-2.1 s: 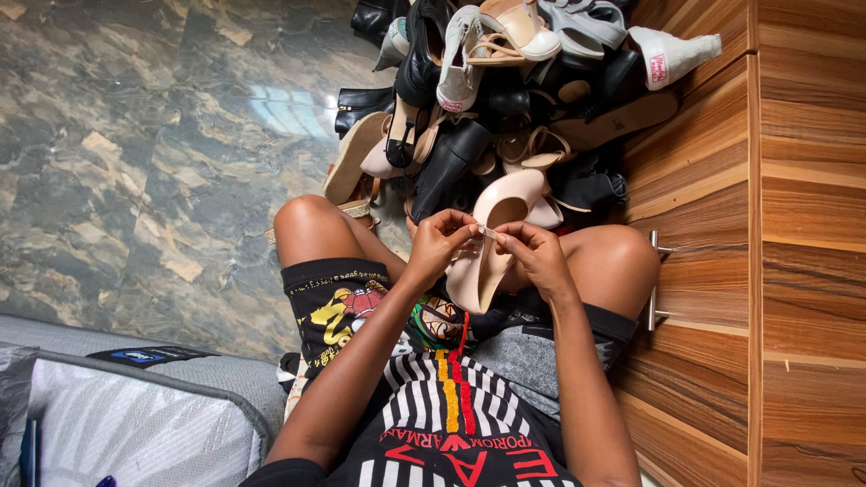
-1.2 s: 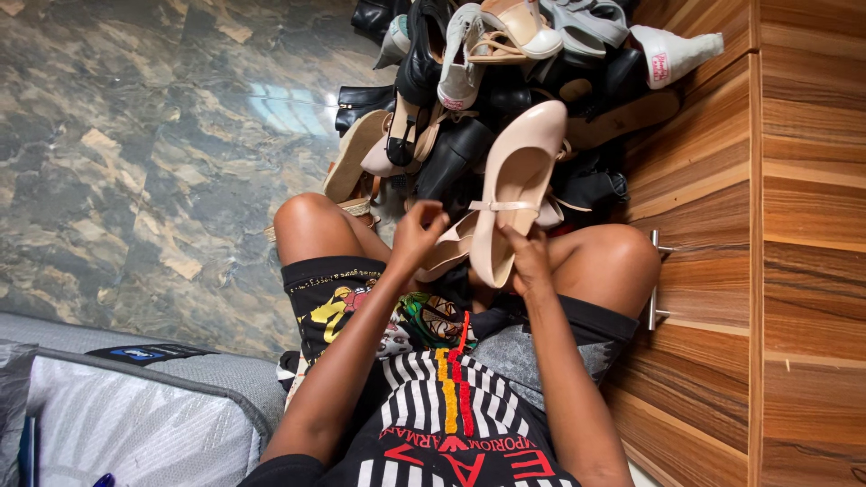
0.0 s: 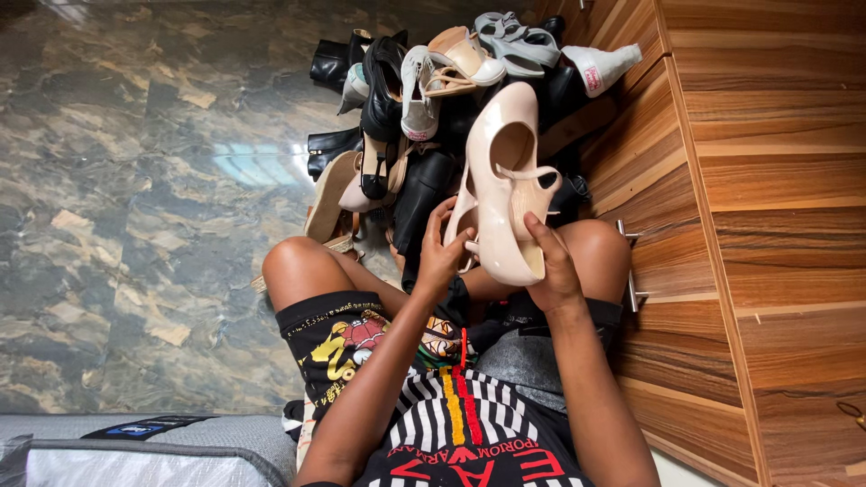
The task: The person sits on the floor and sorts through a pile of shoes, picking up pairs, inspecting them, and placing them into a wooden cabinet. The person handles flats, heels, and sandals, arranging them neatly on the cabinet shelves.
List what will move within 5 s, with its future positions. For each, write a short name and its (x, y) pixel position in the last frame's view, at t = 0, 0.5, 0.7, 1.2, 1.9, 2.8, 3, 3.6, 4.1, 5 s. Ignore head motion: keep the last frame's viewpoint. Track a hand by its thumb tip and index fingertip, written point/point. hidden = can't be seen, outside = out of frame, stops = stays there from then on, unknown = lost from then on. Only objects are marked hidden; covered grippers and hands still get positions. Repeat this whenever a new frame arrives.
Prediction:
nude pink strap heel: (509, 185) (517, 183) (515, 183) (503, 188) (427, 206) (446, 159) (505, 149) (524, 186) (543, 172) (521, 188)
nude pink strap heel: (463, 216) (472, 200) (474, 193) (462, 203) (484, 181) (542, 131) (624, 127) (650, 183) (674, 159) (633, 156)
black cloth: (453, 298) (453, 298) (453, 298) (453, 298) (453, 298) (627, 183) (777, 178) (815, 213) outside (805, 85)
left hand: (472, 231)/(457, 203) (466, 224)/(461, 206) (470, 225)/(461, 203) (459, 228)/(445, 204) (420, 216)/(437, 216) (444, 181)/(458, 181) (499, 172)/(510, 169) (518, 201)/(528, 205) (538, 191)/(552, 190) (517, 201)/(528, 199)
right hand: (534, 213)/(505, 207) (541, 213)/(514, 199) (534, 222)/(516, 202) (527, 226)/(509, 222) (489, 213)/(471, 218) (673, 197)/(664, 185) (825, 213)/(813, 191) (747, 220)/(838, 185) outside (809, 86)/(831, 74)

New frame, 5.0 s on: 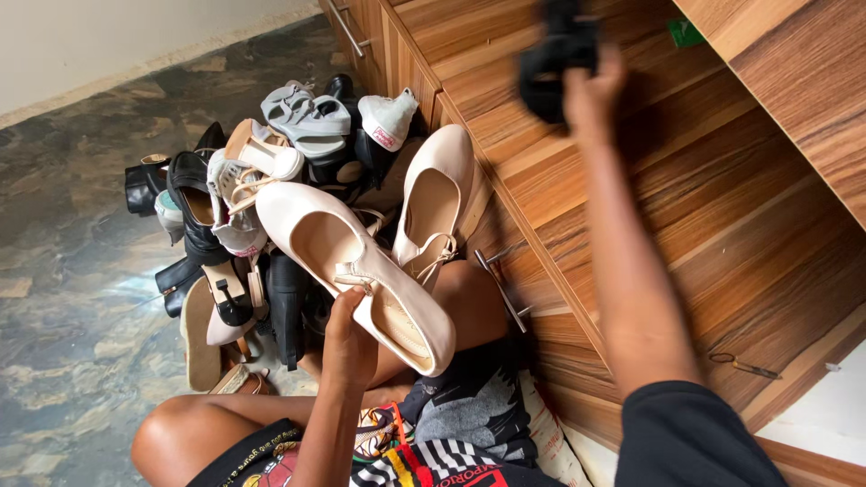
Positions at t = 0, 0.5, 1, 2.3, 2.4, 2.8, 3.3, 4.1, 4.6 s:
nude pink strap heel: (356, 273) (365, 262) (364, 278) (324, 249) (321, 253) (313, 263) (318, 265) (317, 273) (255, 312)
nude pink strap heel: (433, 207) (444, 183) (434, 194) (365, 180) (358, 182) (350, 193) (356, 196) (356, 200) (292, 236)
black cloth: (556, 68) (641, 54) (711, 43) (446, 7) (428, 8) (389, 10) outside (353, 20) (332, 97)
green wrapper: (686, 31) (686, 31) outside (377, 21) (356, 21) (327, 45) hidden hidden hidden
left hand: (355, 291)/(370, 278) (368, 278)/(383, 262) (362, 289)/(378, 265) (323, 264)/(348, 257) (317, 268)/(344, 260) (309, 278)/(331, 265) (312, 281)/(330, 266) (314, 285)/(335, 277) (260, 330)/(268, 309)

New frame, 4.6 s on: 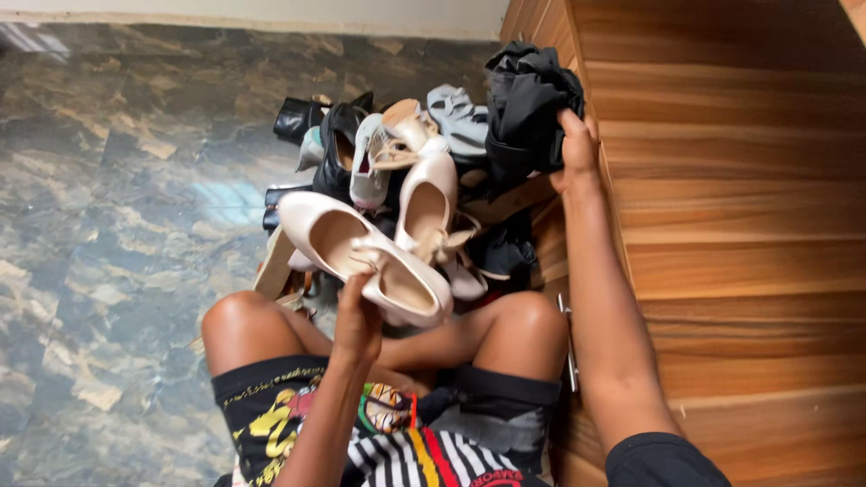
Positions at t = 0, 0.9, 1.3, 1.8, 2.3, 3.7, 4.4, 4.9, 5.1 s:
nude pink strap heel: (365, 256) (403, 271) (421, 280) (411, 261) (498, 256) (831, 408) (798, 479) (725, 321) (720, 321)
nude pink strap heel: (428, 210) (459, 243) (469, 265) (482, 251) (570, 289) outside outside (810, 389) (802, 384)
black cloth: (529, 114) hidden hidden hidden hidden (439, 327) stops
left hand: (364, 273)/(375, 259) (402, 284)/(421, 286) (401, 286)/(431, 286) (385, 267)/(407, 263) (479, 266)/(521, 280) (797, 354)/(797, 379) (796, 437)/(768, 446) (710, 295)/(696, 312) (703, 295)/(692, 314)
right hand: (562, 109)/(551, 98) (472, 387)/(487, 296) (411, 357)/(453, 294) (427, 366)/(467, 313) (482, 348)/(536, 322) outside outside (745, 415)/(833, 417) (731, 468)/(766, 462)

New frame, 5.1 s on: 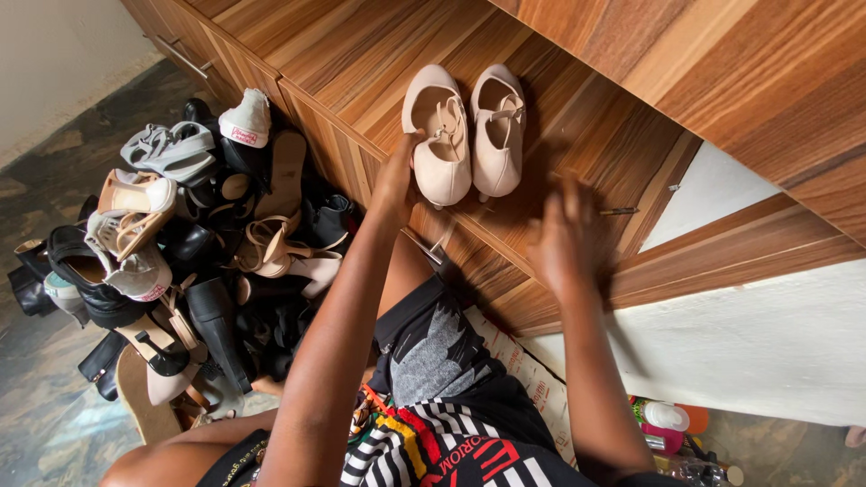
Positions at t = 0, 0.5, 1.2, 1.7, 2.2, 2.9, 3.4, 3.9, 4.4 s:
nude pink strap heel: (437, 134) (440, 129) (440, 129) (443, 129) (548, 141) (553, 148) (566, 147) (567, 148) (586, 161)
nude pink strap heel: (497, 130) (497, 130) (497, 130) (499, 125) (619, 179) (604, 180) (619, 180) (618, 178) (635, 193)
metal hair clip: (616, 211) (592, 206) (558, 198) hidden hidden hidden hidden hidden hidden
left hand: (417, 127)/(433, 145) (413, 141)/(430, 166) (446, 195)/(398, 141) (467, 200)/(427, 131) (546, 223)/(533, 138) (548, 223)/(544, 141) (569, 223)/(569, 151) (571, 221)/(580, 148) (573, 229)/(590, 180)
right hand: (537, 218)/(548, 193) (582, 216)/(582, 210) (571, 163)/(564, 152) (481, 192)/(507, 131) (558, 212)/(613, 179) (564, 239)/(605, 193) (584, 218)/(615, 188) (582, 216)/(614, 189) (589, 228)/(618, 208)

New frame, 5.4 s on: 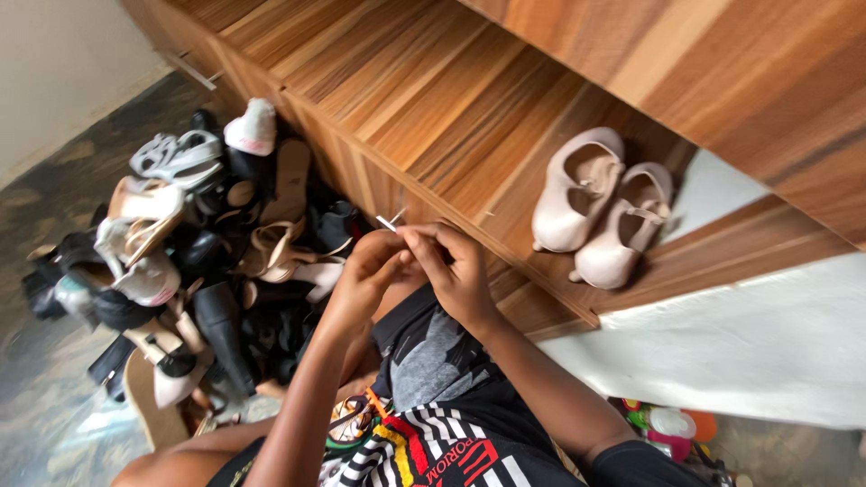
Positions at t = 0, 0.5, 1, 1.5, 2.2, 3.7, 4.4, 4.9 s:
black cloth: (281, 338) (281, 338) (281, 338) (281, 338) (297, 343) (329, 358) (301, 323) (297, 339)
metal hair clip: hidden (333, 295) (334, 350) (335, 395) stops
left hand: (410, 257)/(420, 238) (312, 324)/(316, 316) (298, 379)/(290, 377) (247, 410)/(247, 402) (249, 405)/(252, 397) (276, 376)/(280, 369) (287, 340)/(294, 338) (244, 359)/(251, 355)
right hand: (410, 239)/(401, 230) (318, 266)/(302, 273) (299, 368)/(291, 363) (299, 375)/(300, 371) (313, 357)/(314, 347) (299, 354)/(305, 336) (256, 316)/(253, 296) (259, 316)/(258, 296)

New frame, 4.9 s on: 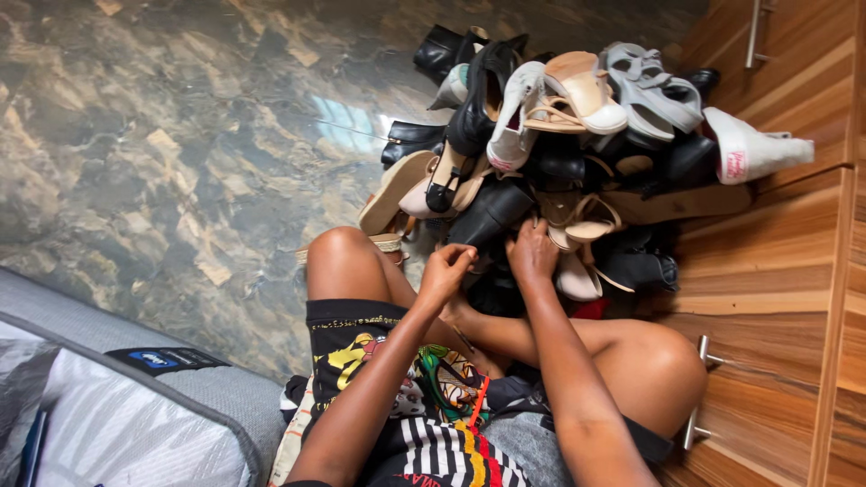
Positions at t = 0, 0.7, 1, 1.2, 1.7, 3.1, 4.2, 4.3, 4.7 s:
black cloth: (501, 281) (498, 276) (504, 262) (506, 259) (505, 260) (623, 323) (602, 276) (576, 315) (573, 314)
black slingback heel: (449, 173) (449, 173) (449, 164) (451, 160) (434, 132) (504, 321) (535, 247) (531, 243) (565, 234)
left hand: (471, 254)/(474, 254) (457, 218)/(449, 210) (457, 193)/(424, 168) (452, 178)/(428, 165) (414, 147)/(404, 138) (488, 324)/(507, 318) (524, 308)/(546, 317) (517, 298)/(539, 314) (515, 281)/(527, 283)
right hand: (509, 239)/(528, 227) (505, 241)/(534, 215) (506, 242)/(528, 217) (508, 241)/(528, 219) (509, 240)/(526, 217) (554, 276)/(553, 263) (572, 257)/(592, 229) (553, 279)/(555, 261) (538, 303)/(551, 275)

